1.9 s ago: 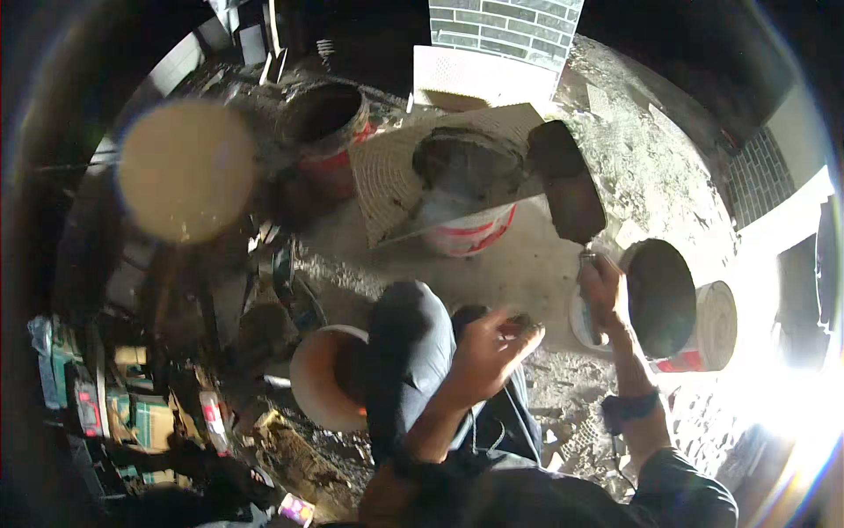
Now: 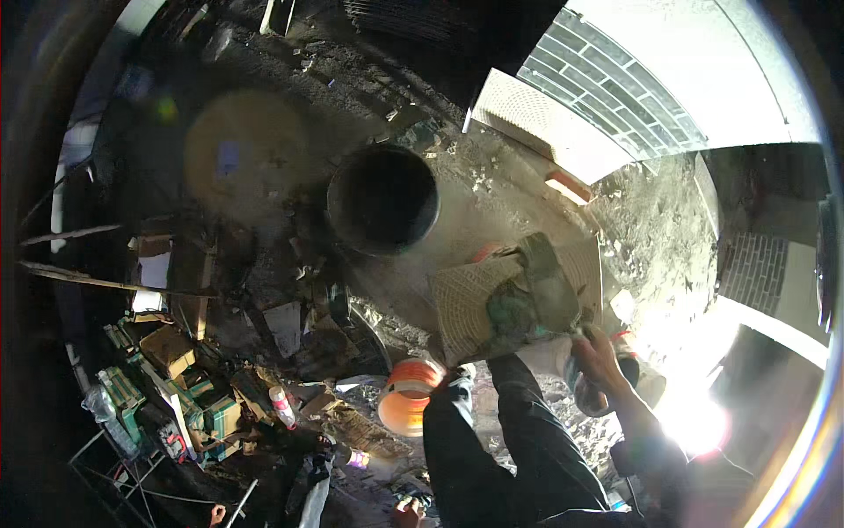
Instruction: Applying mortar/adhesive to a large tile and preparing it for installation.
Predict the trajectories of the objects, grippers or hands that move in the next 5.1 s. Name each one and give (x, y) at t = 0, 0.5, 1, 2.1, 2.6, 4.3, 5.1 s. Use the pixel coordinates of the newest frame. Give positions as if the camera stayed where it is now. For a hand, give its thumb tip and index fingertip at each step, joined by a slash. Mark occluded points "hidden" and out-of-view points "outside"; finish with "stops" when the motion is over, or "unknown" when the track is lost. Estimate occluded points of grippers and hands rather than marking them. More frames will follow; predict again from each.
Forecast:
steel trowel with wooden handle: (551, 288) (401, 192) (392, 240) (397, 209) (357, 143) (489, 295) (455, 344)
white mortar bucket with red label: (382, 199) (382, 199) (390, 211) (379, 190) (403, 173) (377, 204) (325, 232)
left hand: (411, 498)/(408, 499) (356, 264)/(351, 262) (370, 249)/(365, 245) (347, 225)/(329, 218) (334, 192)/(322, 155) (293, 238)/(296, 218) (289, 380)/(287, 374)
right hand: (573, 336)/(576, 338) (423, 206)/(423, 199) (405, 248)/(402, 242) (398, 216)/(398, 213) (346, 192)/(346, 187) (481, 384)/(490, 367) (488, 349)/(493, 342)

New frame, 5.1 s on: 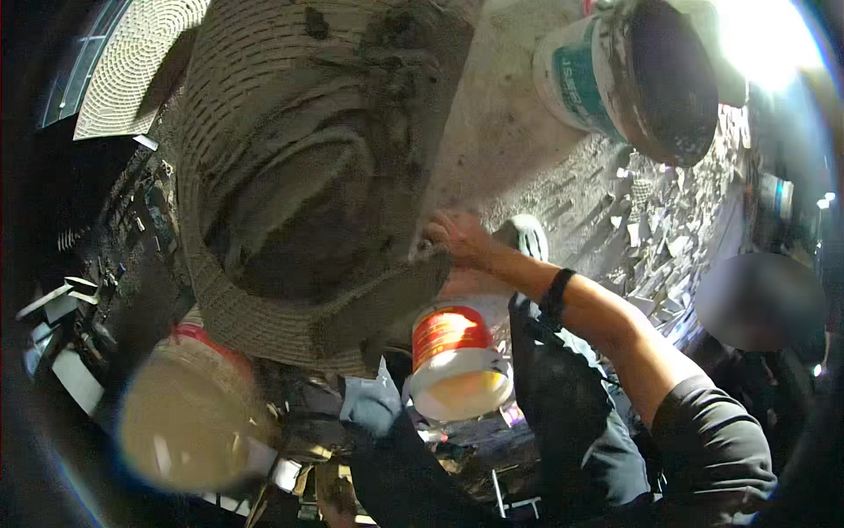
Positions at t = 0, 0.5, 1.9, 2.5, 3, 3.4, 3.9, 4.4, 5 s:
steel trowel with wooden handle: (382, 304) (459, 286) (315, 303) (298, 222) (298, 354) (242, 178) (287, 50) (399, 15) (383, 127)
left hand: (329, 489)/(331, 477) outside/(376, 521) (389, 505)/(398, 500) (384, 512)/(397, 506) outside/(376, 525) (383, 516)/(394, 512) outside (372, 519)/(381, 523) (362, 521)/(370, 519)
right hand: (437, 244)/(428, 231) (526, 332)/(531, 314) (374, 363)/(403, 345) (375, 296)/(398, 274) (372, 401)/(388, 376) (351, 196)/(351, 160) (414, 29)/(418, 20) (532, 55)/(528, 41) (373, 229)/(388, 240)

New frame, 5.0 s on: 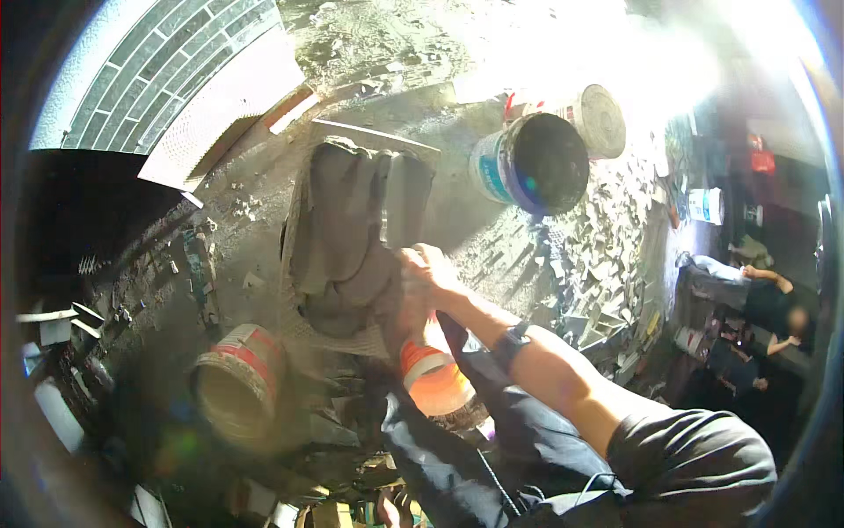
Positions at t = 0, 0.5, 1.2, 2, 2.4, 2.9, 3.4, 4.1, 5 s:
steel trowel with wooden handle: (406, 207) (382, 169) (366, 303) (412, 324) (434, 311) (386, 334) (348, 327) (287, 312) (302, 305)
left hand: (381, 482)/(387, 481) (388, 477)/(394, 472) (397, 492)/(406, 485) (380, 505)/(385, 501) (417, 496)/(422, 500) (436, 489)/(440, 484) (445, 485)/(453, 479) (445, 489)/(448, 484) (326, 352)/(348, 333)
right hand: (402, 255)/(406, 263) (422, 205)/(428, 196) (403, 301)/(408, 293) (459, 345)/(455, 328) (479, 316)/(483, 315) (426, 319)/(425, 311) (385, 324)/(389, 314) (311, 295)/(309, 286) (346, 302)/(343, 296)

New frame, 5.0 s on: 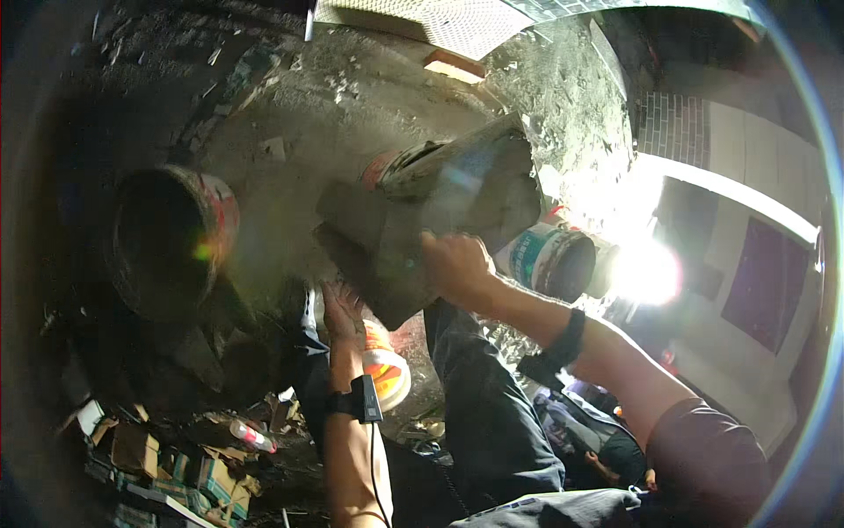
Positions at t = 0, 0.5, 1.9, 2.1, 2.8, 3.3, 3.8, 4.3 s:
steel trowel with wooden handle: (372, 220) (485, 134) (534, 169) (563, 208) (547, 186) (532, 230) (527, 254) (424, 252)
left hand: (318, 283)/(340, 279) (317, 237)/(319, 244) (329, 345)/(316, 349) (323, 348)/(301, 348) (346, 365)/(318, 349) (301, 377)/(276, 358) (324, 397)/(297, 383) (304, 414)/(285, 400)
right hand: (431, 255)/(435, 248) (525, 159)/(531, 155) (527, 209)/(528, 209) (553, 232)/(552, 237) (544, 228)/(539, 231) (518, 270)/(519, 274) (513, 292)/(514, 293) (441, 303)/(443, 300)

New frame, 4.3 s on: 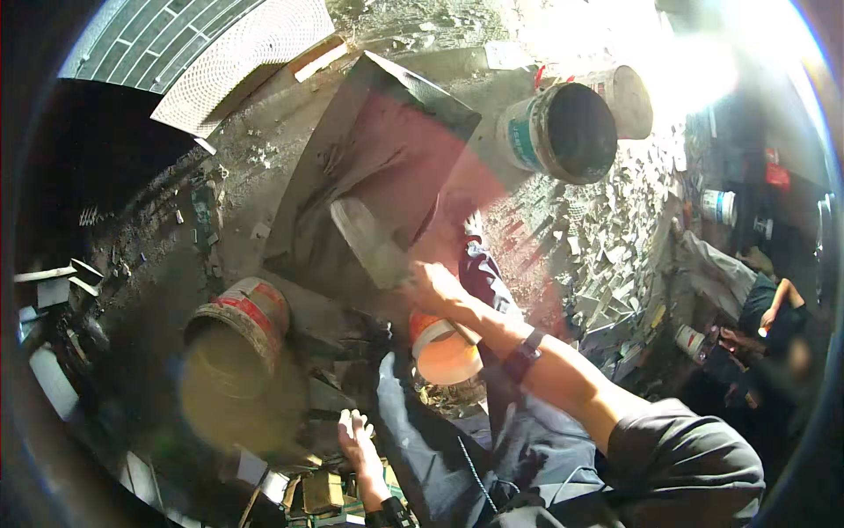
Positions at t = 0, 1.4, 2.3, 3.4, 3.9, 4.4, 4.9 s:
steel trowel with wooden handle: (371, 244) (360, 276) (405, 156) (429, 222) (418, 231) (385, 292) (394, 303)
left hand: (357, 415)/(349, 408) (359, 439)/(354, 434) (360, 427)/(353, 420) (367, 432)/(360, 427) (318, 326)/(336, 316) (332, 313)/(363, 299) (336, 321)/(367, 300)
right hand: (414, 276)/(422, 269) (414, 286)/(417, 280) (465, 178)/(464, 173) (473, 242)/(475, 229) (450, 278)/(459, 271) (432, 299)/(443, 297) (454, 323)/(461, 320)

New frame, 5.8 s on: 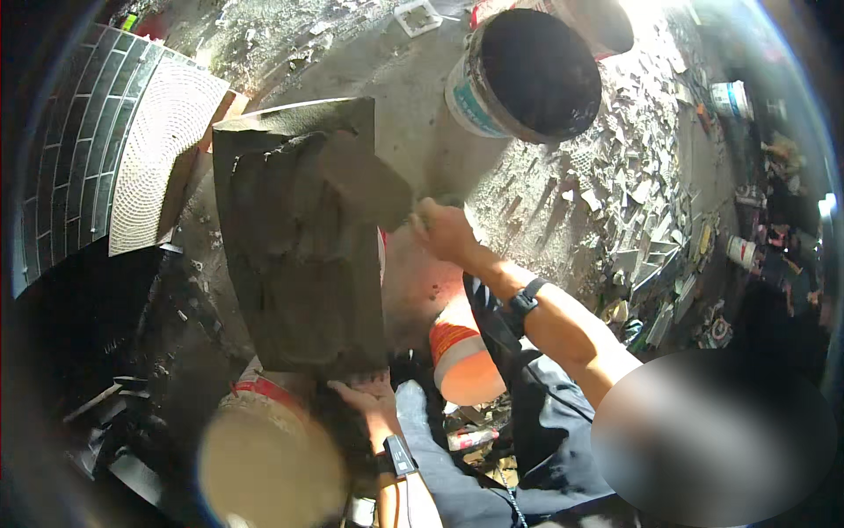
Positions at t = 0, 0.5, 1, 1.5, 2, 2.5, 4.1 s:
steel trowel with wooden handle: (369, 182) (377, 191) (385, 113) (451, 125) (277, 321) (223, 292) hidden
large rectangular tile: (303, 235) (303, 235) (303, 235) (303, 235) (303, 235) (303, 235) (323, 214)
left hand: (326, 384)/(351, 364) (358, 402)/(379, 391) (393, 396)/(412, 386) (386, 417)/(401, 404) (390, 473)/(396, 477) (449, 492)/(455, 485) (310, 365)/(328, 341)
right hand: (414, 223)/(427, 216) (435, 212)/(444, 208) (454, 135)/(460, 136) (499, 171)/(506, 146) (316, 302)/(318, 288) (254, 294)/(259, 286) (311, 63)/(330, 50)

